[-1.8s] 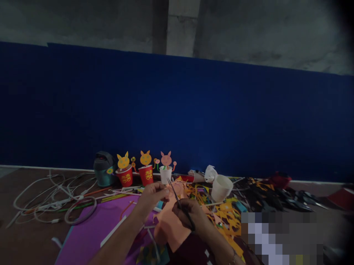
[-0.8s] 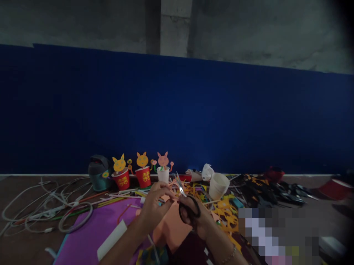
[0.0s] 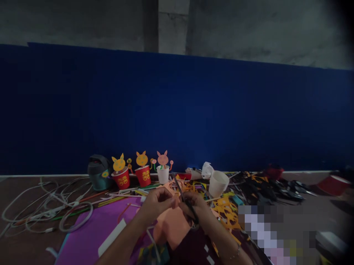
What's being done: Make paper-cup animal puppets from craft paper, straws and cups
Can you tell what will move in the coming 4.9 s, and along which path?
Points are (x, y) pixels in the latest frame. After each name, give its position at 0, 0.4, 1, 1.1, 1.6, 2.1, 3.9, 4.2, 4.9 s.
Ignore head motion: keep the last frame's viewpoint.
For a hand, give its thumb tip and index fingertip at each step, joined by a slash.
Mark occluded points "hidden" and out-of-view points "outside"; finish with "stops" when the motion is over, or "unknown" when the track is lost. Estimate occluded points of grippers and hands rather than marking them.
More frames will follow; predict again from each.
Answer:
black-handled scissors: (184, 199) (179, 200) (177, 200) (175, 201) (177, 201) (177, 201) hidden (177, 200) (176, 200)
small peach paper cutout: (175, 199) (173, 194) (171, 187) (171, 188) (171, 189) (171, 191) (171, 190) stops
right hand: (175, 203)/(180, 205) (171, 204)/(172, 201) (168, 207)/(169, 204) (168, 208)/(169, 206) (167, 209)/(170, 209) (168, 209)/(173, 209) unknown

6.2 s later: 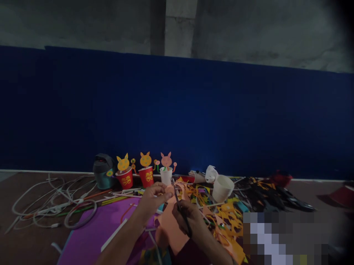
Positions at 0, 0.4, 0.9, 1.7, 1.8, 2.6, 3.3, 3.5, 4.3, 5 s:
left hand: (173, 193)/(167, 200) (175, 191)/(172, 194) (174, 194)/(173, 193) (175, 193)/(173, 194) (174, 193)/(173, 194) (172, 195)/(169, 199) (177, 197)/(174, 196) (176, 197)/(174, 195) unknown

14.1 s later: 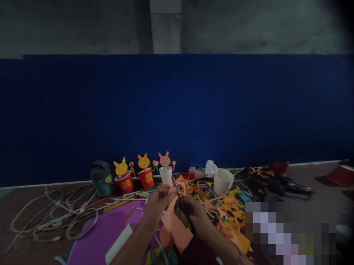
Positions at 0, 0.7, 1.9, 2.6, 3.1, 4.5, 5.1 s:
black-handled scissors: (181, 202) (180, 203) (181, 207) (184, 199) (180, 193) (173, 196) (174, 197)
small peach paper cutout: (173, 191) (171, 192) (167, 198) hidden hidden hidden hidden
peach paper scrap: hidden hidden (170, 193) (170, 193) (167, 194) (164, 182) (166, 184)
left hand: (175, 193)/(172, 199) (174, 193)/(170, 198) (169, 200)/(165, 204) (167, 215)/(170, 216) (165, 222)/(169, 216) (166, 188)/(166, 192) (170, 190)/(169, 195)
right hand: (173, 212)/(178, 213) (175, 212)/(179, 216) (180, 216)/(181, 219) (187, 205)/(183, 198) (183, 200)/(180, 194) (165, 205)/(165, 202) (166, 202)/(170, 203)

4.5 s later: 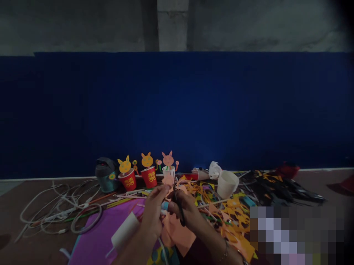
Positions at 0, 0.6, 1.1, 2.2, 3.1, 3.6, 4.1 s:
left hand: (169, 187)/(169, 191) (174, 190)/(172, 196) (173, 191)/(172, 196) (171, 187)/(164, 192) (168, 189)/(161, 193) (173, 187)/(173, 183) (171, 188)/(172, 187)
right hand: (168, 205)/(168, 202) (170, 202)/(173, 203) (170, 202)/(174, 203) (170, 202)/(176, 205) (168, 207)/(176, 209) (168, 206)/(171, 205) (168, 207)/(173, 209)

